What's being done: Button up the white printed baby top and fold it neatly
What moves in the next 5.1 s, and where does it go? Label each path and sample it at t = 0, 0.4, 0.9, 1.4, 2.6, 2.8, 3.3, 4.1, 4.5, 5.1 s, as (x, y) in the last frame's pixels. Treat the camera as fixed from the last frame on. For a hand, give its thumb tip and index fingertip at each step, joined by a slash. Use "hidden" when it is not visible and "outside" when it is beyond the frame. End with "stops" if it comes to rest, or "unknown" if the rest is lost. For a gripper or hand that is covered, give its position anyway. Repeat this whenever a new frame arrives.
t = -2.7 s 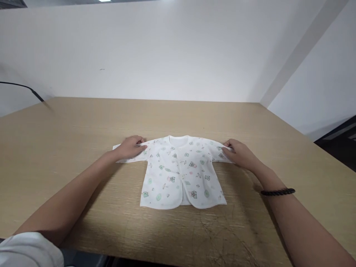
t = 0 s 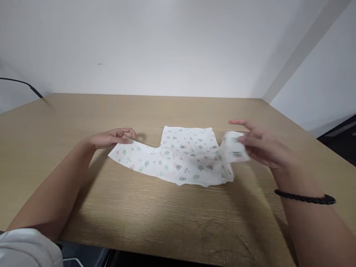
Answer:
left hand: (132, 143)/(134, 140) (134, 136)/(132, 135) (165, 156)/(174, 134) (172, 173)/(181, 155) (169, 183)/(176, 184) (168, 182)/(175, 185) (170, 165)/(180, 155) (169, 183)/(171, 185) (168, 166)/(167, 167) (164, 168)/(175, 157)
right hand: (236, 137)/(228, 124) (206, 155)/(202, 151) (191, 158)/(193, 149) (198, 162)/(196, 155) (195, 166)/(201, 168) (199, 160)/(202, 163) (220, 141)/(221, 147) (211, 190)/(217, 183) (212, 179)/(207, 175) (213, 156)/(212, 157)

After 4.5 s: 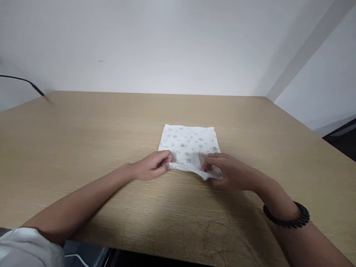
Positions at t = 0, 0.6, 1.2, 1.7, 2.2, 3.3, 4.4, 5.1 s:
white printed baby top: (190, 151) (190, 149) (191, 153) (191, 154) (196, 157) (195, 157) (193, 158) (192, 163)
left hand: (169, 167)/(167, 167) (165, 168)/(176, 157) (165, 161)/(175, 155) (164, 161)/(174, 156) (172, 151)/(168, 160) (185, 179)/(189, 157) (164, 144)/(164, 142) (164, 144)/(162, 145)
right hand: (214, 180)/(209, 176) (214, 156)/(214, 157) (218, 170)/(208, 159) (219, 167)/(211, 157) (219, 151)/(229, 162) (208, 160)/(211, 146) (219, 154)/(220, 146) (221, 150)/(223, 154)

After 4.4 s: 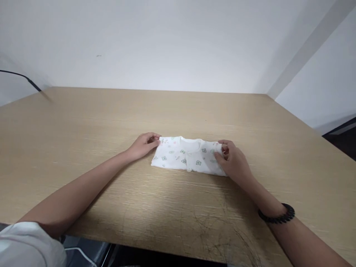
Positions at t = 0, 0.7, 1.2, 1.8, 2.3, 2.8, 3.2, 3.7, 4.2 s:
left hand: (161, 142)/(162, 140) (161, 142)/(160, 143) (162, 145)/(162, 143) (162, 146)/(163, 145) (161, 144)/(160, 147) (162, 143)/(163, 145) (165, 147)/(167, 145) (188, 215)/(207, 191) (189, 214)/(206, 183)
right hand: (216, 152)/(218, 144) (218, 149)/(220, 153) (220, 148)/(221, 151) (220, 149)/(220, 150) (217, 149)/(219, 149) (211, 153)/(213, 140) (217, 153)/(224, 160) (219, 150)/(219, 152) (222, 150)/(225, 140)

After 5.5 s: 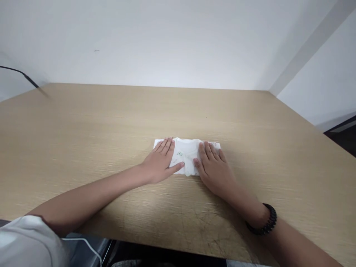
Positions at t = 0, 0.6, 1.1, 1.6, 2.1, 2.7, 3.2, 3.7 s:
left hand: (184, 164)/(175, 143) (167, 146)/(159, 134) (152, 133)/(151, 130) (150, 139)/(149, 137) (145, 155)/(143, 147) (124, 151)/(124, 147) (109, 148)/(113, 145) (106, 149)/(110, 146)
right hand: (196, 160)/(201, 145) (213, 153)/(220, 144) (214, 153)/(214, 150) (216, 161)/(216, 148) (218, 173)/(225, 154) (218, 175)/(227, 158) (217, 175)/(223, 160) (217, 175)/(222, 160)

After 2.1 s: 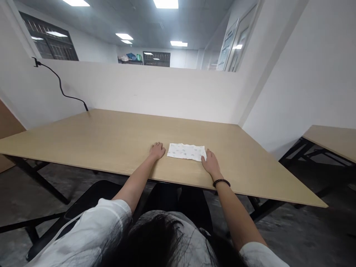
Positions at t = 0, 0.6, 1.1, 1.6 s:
left hand: (165, 150)/(164, 146) (156, 145)/(155, 144) (149, 143)/(148, 143) (147, 143)/(147, 143)

